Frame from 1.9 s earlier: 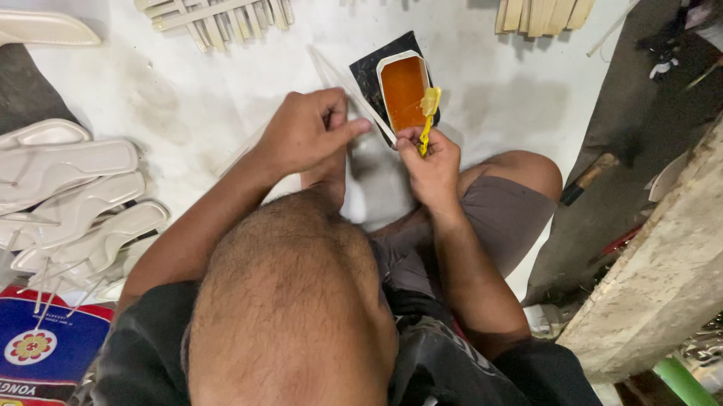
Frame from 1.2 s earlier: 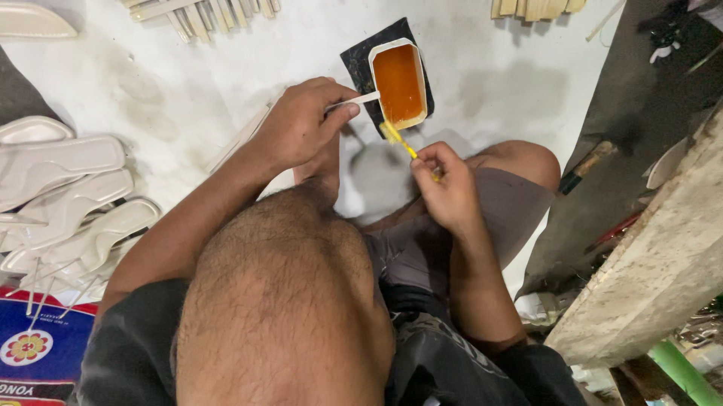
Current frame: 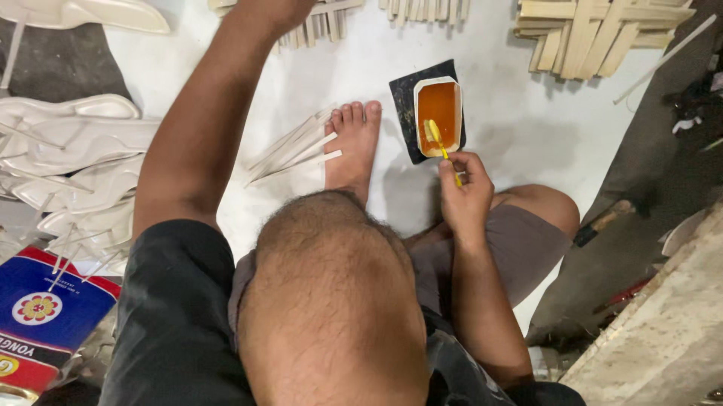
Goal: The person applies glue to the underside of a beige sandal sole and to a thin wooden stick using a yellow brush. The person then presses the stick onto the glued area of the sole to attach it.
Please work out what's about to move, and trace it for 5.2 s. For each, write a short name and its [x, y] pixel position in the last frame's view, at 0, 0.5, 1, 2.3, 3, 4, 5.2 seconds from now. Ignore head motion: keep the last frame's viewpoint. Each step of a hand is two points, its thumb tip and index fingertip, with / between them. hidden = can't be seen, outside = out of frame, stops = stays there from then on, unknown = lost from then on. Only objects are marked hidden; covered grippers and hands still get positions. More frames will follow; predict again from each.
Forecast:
yellow toothbrush: [442, 149] [448, 146] [463, 142] [437, 151] [449, 152] [442, 139] [442, 141]
thin beige strip: hidden hidden [310, 125] [372, 151] [386, 97] [398, 130] hidden
right hand: [445, 161]/[448, 158] [451, 157]/[456, 152] [468, 161]/[473, 148] [444, 162]/[447, 152] [419, 165]/[421, 157] [446, 150]/[446, 143] [447, 149]/[448, 143]

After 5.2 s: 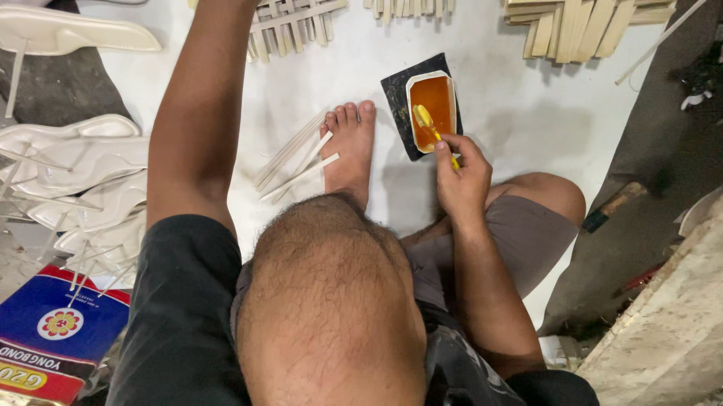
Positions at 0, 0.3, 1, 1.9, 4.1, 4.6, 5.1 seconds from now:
yellow toothbrush: [436, 135] [447, 127] [431, 171] [435, 142] [436, 135] [431, 133] [439, 128]
thin beige strip: hidden hidden [311, 108] [380, 125] hidden hidden hidden
right hand: [442, 144]/[443, 137] [451, 140]/[455, 128] [443, 175]/[443, 164] [441, 151]/[442, 140] [441, 144]/[442, 134] [438, 144]/[439, 133] [444, 140]/[447, 128]

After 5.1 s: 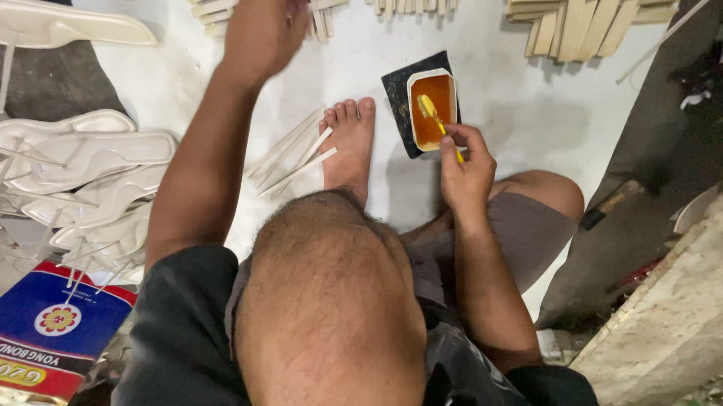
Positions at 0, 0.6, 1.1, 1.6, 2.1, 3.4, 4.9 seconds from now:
yellow toothbrush: [441, 126] [469, 131] [438, 166] [440, 145] [425, 152] [426, 140] [440, 127]
thin beige strip: [299, 171] [298, 119] [330, 143] [366, 152] [369, 101] [381, 130] hidden
right hand: [446, 138]/[449, 127] [473, 146]/[475, 133] [450, 175]/[450, 163] [447, 156]/[449, 143] [410, 165]/[412, 153] [431, 147]/[433, 138] [446, 140]/[449, 128]

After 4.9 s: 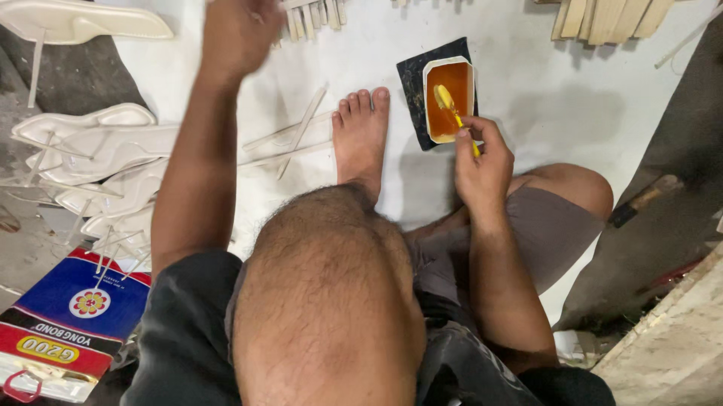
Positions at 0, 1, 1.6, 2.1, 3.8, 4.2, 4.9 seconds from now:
yellow toothbrush: [456, 117] [448, 137] [444, 143] [458, 137] [456, 121] [461, 123] [457, 134]
thin beige strip: [302, 132] [377, 150] [399, 81] [380, 123] hidden hidden hidden
thin beige strip: [282, 132] [282, 132] [282, 132] [282, 132] [282, 132] [301, 127] [406, 145]
right hand: [462, 131]/[466, 118] [455, 148]/[458, 136] [428, 154]/[431, 143] [436, 150]/[438, 146] [460, 132]/[463, 122] [465, 135]/[471, 124] [461, 145]/[465, 132]

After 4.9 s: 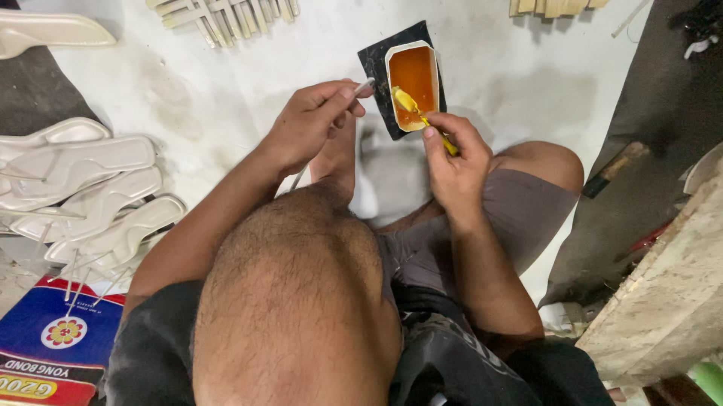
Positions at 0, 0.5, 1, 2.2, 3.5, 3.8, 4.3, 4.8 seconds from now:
yellow toothbrush: [424, 120] [410, 115] [398, 129] [414, 111] [419, 107] [415, 110] [429, 106] [414, 115]
thin beige strip: [330, 133] [331, 131] hidden [366, 123] hidden hidden hidden hidden
thin beige strip: [255, 162] [255, 162] [255, 162] [255, 162] [255, 162] [246, 162] [234, 163] [356, 117]
left hand: [350, 93]/[364, 95] [366, 112]/[368, 107] [339, 58]/[338, 52] [365, 110]/[370, 103] [293, 86]/[274, 65] [300, 179]/[295, 157] [275, 145]/[274, 137] [360, 111]/[359, 97]
right hand: [428, 130]/[431, 117] [421, 127]/[422, 115] [389, 142]/[392, 131] [420, 122]/[422, 112] [426, 116]/[427, 104] [421, 117]/[422, 105] [434, 118]/[435, 106] [421, 124]/[422, 112]

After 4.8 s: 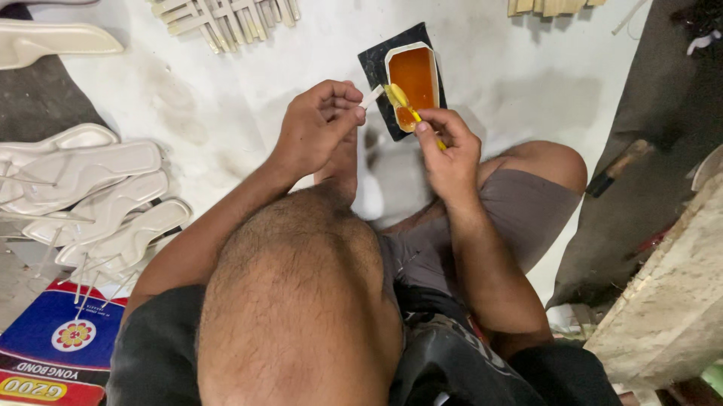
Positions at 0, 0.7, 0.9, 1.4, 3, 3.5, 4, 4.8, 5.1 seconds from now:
yellow toothbrush: [415, 115] [409, 120] [418, 111] [434, 114] [423, 106] [431, 99] [452, 81] [592, 114] hidden
white glue tub: [412, 86] [412, 86] [412, 86] [412, 86] [412, 86] [412, 86] [412, 86] [546, 136] [582, 191]
black square mat: [400, 79] [400, 79] [400, 79] [400, 79] [400, 79] [400, 79] [400, 79] [527, 121] [560, 169]
thin beige strip: [352, 115] [361, 110] [362, 107] [358, 79] hidden hidden hidden hidden hidden
left hand: [361, 112]/[360, 98] [363, 111]/[356, 100] [362, 103]/[349, 94] [360, 107]/[340, 108] unknown
right hand: [422, 125]/[423, 113] [419, 125]/[420, 113] [413, 125]/[417, 113] [406, 134]/[407, 131] [430, 116]/[432, 107] [436, 113]/[439, 102] [449, 95]/[458, 88] [521, 139]/[586, 134] [553, 199]/[614, 202]

